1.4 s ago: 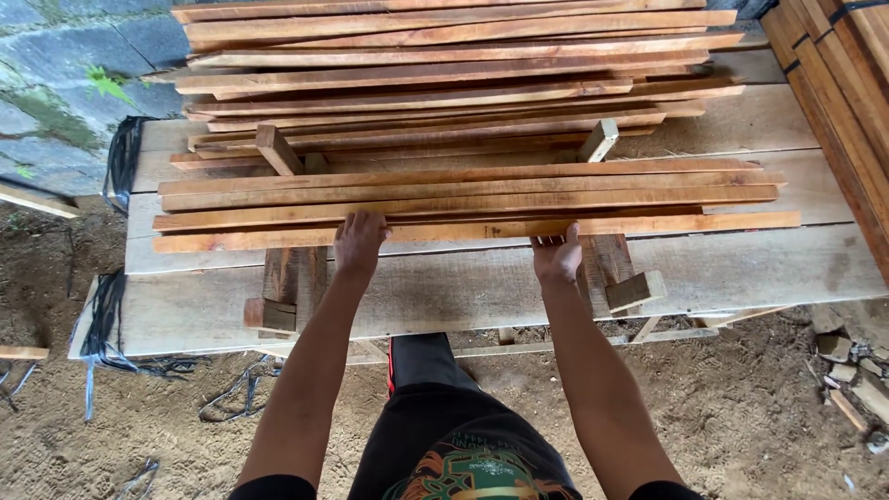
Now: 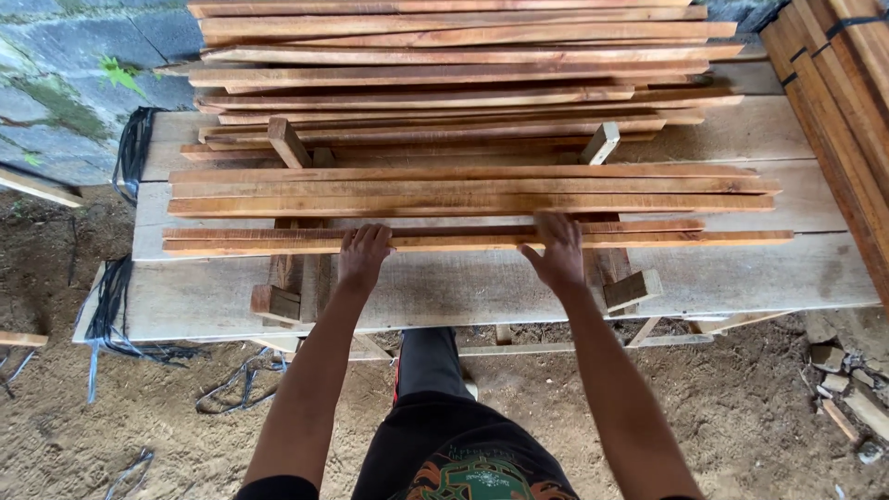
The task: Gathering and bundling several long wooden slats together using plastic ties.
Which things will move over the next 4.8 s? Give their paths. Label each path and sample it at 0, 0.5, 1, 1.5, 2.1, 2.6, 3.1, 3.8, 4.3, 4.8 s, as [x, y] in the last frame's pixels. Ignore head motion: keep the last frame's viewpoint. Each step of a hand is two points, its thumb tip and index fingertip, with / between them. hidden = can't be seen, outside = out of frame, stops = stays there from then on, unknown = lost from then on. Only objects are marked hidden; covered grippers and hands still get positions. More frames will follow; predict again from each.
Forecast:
pair of long wooden slats: [475, 239] [473, 248] [478, 254] [477, 275] stops
left hand: [387, 253]/[388, 233] [384, 267]/[389, 244] [361, 271]/[362, 250] [366, 294]/[364, 277] [345, 287]/[345, 274] [360, 235]/[354, 239] [376, 209]/[369, 195] [368, 227]/[370, 208] [378, 233]/[375, 212] [382, 236]/[373, 224]
right hand: [520, 246]/[533, 219] [531, 263]/[536, 239] [552, 266]/[550, 249] [542, 288]/[541, 279] [538, 262]/[545, 265] [569, 207]/[563, 221] [590, 192]/[568, 195] [576, 206]/[587, 213] [532, 230]/[535, 209] [527, 234]/[535, 212]

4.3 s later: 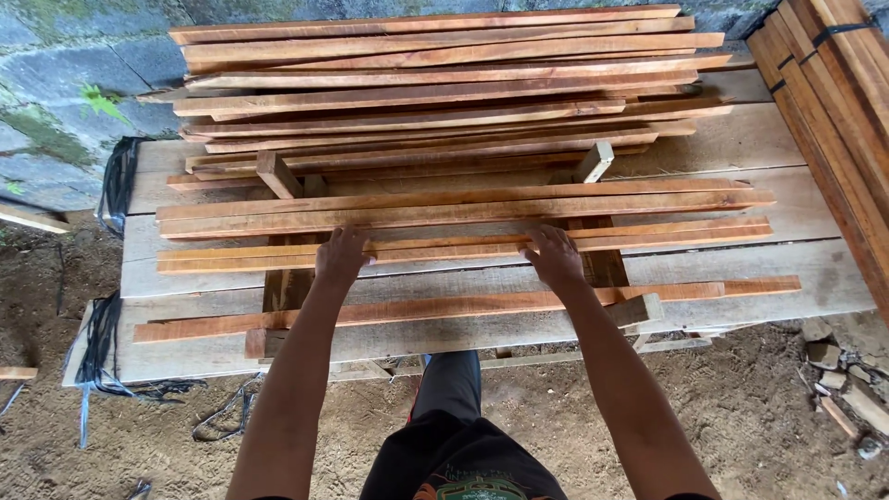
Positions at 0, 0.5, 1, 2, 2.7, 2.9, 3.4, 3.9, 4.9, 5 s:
pair of long wooden slats: [465, 247] [464, 248] [464, 251] [466, 252] [471, 260] [465, 261] [460, 280] [472, 287] [466, 285] [466, 285]
left hand: [367, 262]/[363, 241] [371, 267]/[361, 256] [372, 263]/[365, 266] [363, 268]/[363, 260] [373, 270]/[358, 263] [375, 270]/[358, 263] [374, 287]/[356, 285] [424, 286]/[412, 288] [367, 225]/[361, 210] [370, 226]/[361, 211]
right hand: [525, 254]/[527, 232] [520, 257]/[527, 236] [520, 249]/[528, 245] [523, 251]/[530, 245] [520, 252]/[532, 245] [516, 251]/[530, 250] [522, 270]/[531, 274] [463, 282]/[474, 287] [562, 192]/[542, 206] [566, 199]/[553, 213]

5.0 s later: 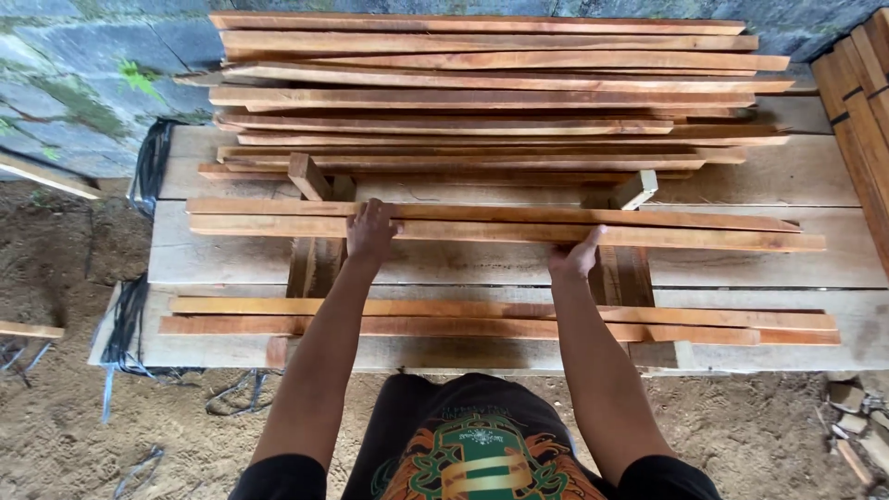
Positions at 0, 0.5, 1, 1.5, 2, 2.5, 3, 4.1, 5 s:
pair of long wooden slats: [503, 232] [501, 241] [495, 248] [493, 264] [492, 281] stops
pair of long wooden slats: [492, 214] [492, 214] [492, 214] [492, 214] [492, 214] [492, 214] [484, 211] [495, 224] [485, 250]
left hand: [398, 231]/[390, 214] [396, 252]/[395, 236] [394, 260]/[394, 237] [404, 259]/[391, 258] [400, 280]/[380, 278] [400, 277]/[388, 283] [395, 223]/[388, 223] [390, 234]/[389, 214] [389, 235]/[376, 233]
right hand: [605, 223]/[587, 234] [605, 237]/[583, 229] [539, 258]/[555, 237] [545, 256]/[560, 255] [541, 285]/[552, 278] [501, 282]/[517, 291] [535, 220]/[535, 210] [544, 236]/[544, 213] [540, 244]/[548, 233]

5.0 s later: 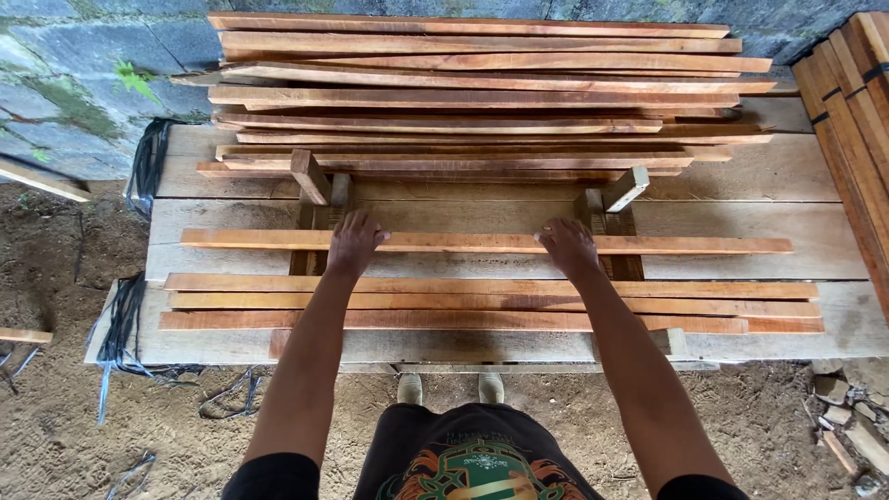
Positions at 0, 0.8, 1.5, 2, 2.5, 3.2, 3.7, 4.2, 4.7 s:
pair of long wooden slats: [486, 242] [491, 269] [483, 264] [474, 253] [484, 257] [419, 260] stops
left hand: [388, 230]/[375, 228] [379, 259]/[371, 265] [381, 258]/[373, 258] [391, 254]/[383, 248] [345, 265]/[346, 248] [197, 278]/[214, 254] [191, 281]/[196, 254] [139, 328]/[140, 325] [155, 337]/[133, 338]
right hand: [539, 236]/[547, 225] [539, 261]/[547, 262] [540, 257]/[547, 257] [536, 251]/[547, 251] [490, 256]/[507, 257] [299, 270]/[325, 258] [258, 282]/[304, 251] [201, 292]/[233, 257] [200, 290]/[235, 258]

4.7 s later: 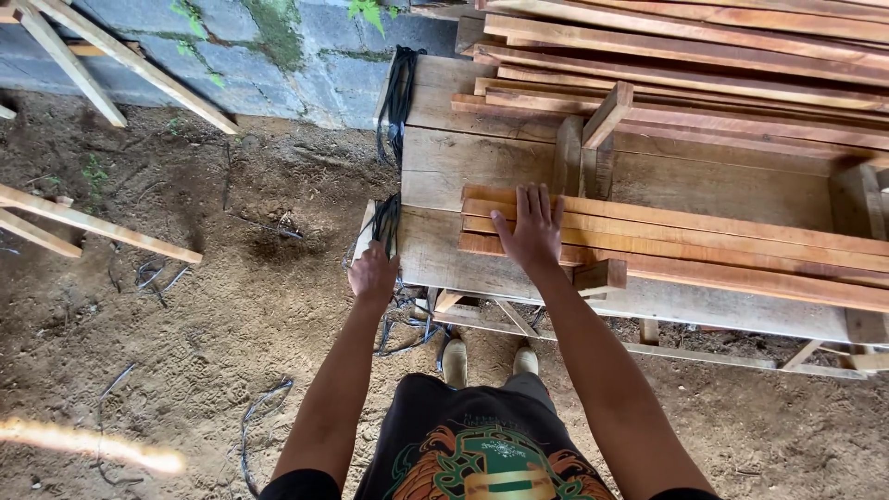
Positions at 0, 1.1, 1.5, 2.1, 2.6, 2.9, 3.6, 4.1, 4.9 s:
black plastic tie: [381, 246] [443, 217] [421, 226] [433, 195] [450, 228] [540, 262] [557, 204] stops
left hand: [397, 256]/[374, 253] [403, 252]/[401, 253] [422, 250]/[419, 248] [398, 266]/[393, 266] [443, 285]/[444, 282] [523, 291]/[527, 295] [550, 194]/[557, 189] [556, 179]/[557, 180] [566, 177]/[562, 181]
right hand: [493, 213]/[520, 188] [514, 59]/[512, 75] [445, 189]/[454, 241] [521, 42]/[500, 60] [503, 157]/[508, 176] [568, 155]/[560, 157] [591, 157]/[583, 150] [578, 171]/[574, 170] [572, 183]/[568, 174]

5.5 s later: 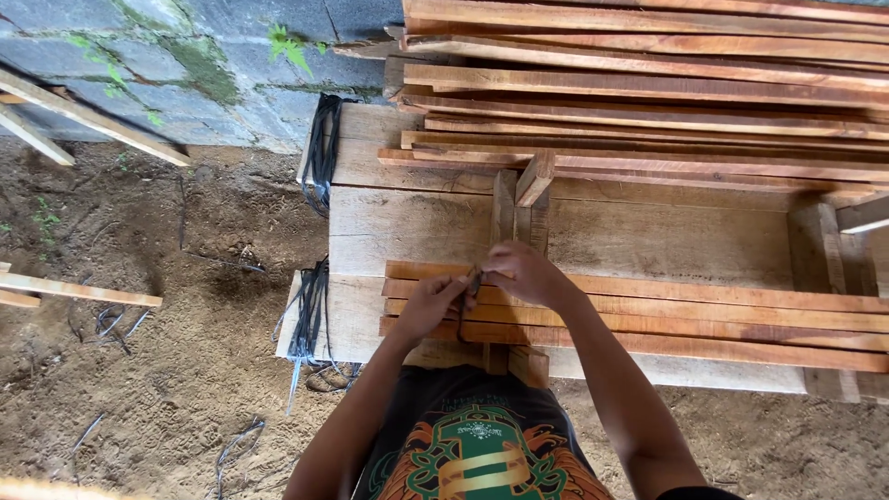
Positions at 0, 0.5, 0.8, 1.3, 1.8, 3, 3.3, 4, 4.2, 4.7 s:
left hand: [468, 277]/[474, 294] [452, 262]/[464, 265] [448, 283]/[454, 288] [459, 269]/[469, 300] [460, 278]/[467, 305] [464, 274]/[467, 304] [460, 275]/[463, 298] [472, 269]/[463, 301] [467, 265]/[462, 288] [478, 267]/[472, 299]
right hand: [489, 275]/[483, 272] [487, 263]/[481, 259] [480, 216]/[476, 223] [466, 202]/[471, 216] [439, 229]/[452, 235] [443, 230]/[454, 238] [447, 233]/[456, 239] [451, 227]/[456, 235] stops

